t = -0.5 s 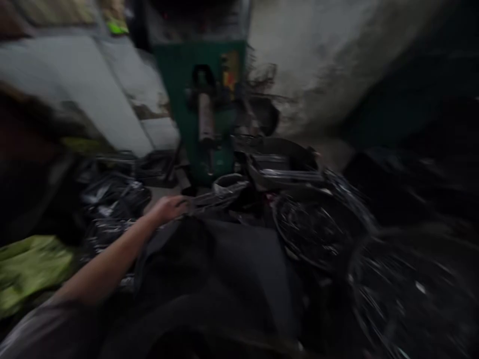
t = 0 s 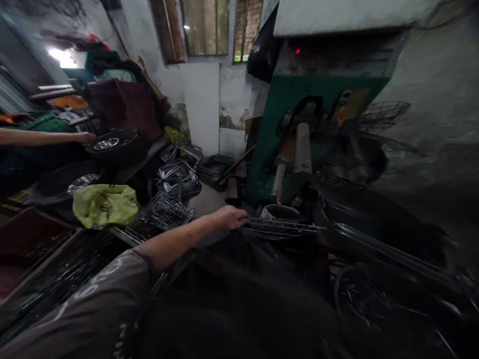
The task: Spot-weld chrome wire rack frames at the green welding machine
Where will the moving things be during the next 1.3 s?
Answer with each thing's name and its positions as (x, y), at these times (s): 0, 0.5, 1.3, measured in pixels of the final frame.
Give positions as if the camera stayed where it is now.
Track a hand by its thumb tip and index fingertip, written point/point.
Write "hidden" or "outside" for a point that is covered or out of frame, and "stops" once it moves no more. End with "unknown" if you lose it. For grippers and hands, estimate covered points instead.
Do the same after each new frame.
chrome wire rack frame: (281, 227) (294, 225) (293, 213)
short metal wire piece: hidden (280, 235) (275, 215)
left hand: (246, 221)/(241, 222) (261, 222)/(255, 222) (265, 213)/(259, 214)

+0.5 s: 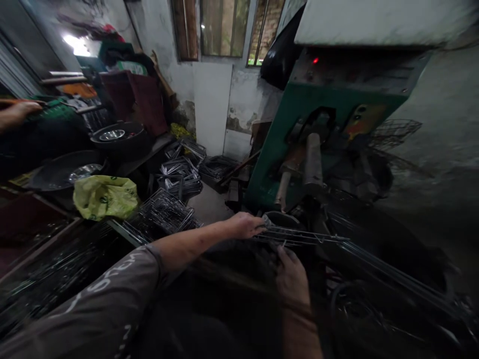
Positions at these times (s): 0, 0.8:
chrome wire rack frame: (299, 236) (298, 224)
short metal wire piece: (284, 245) (280, 224)
left hand: (264, 230)/(258, 229) (269, 221)/(263, 221)
right hand: (279, 249)/(280, 250) (276, 221)/(280, 225)

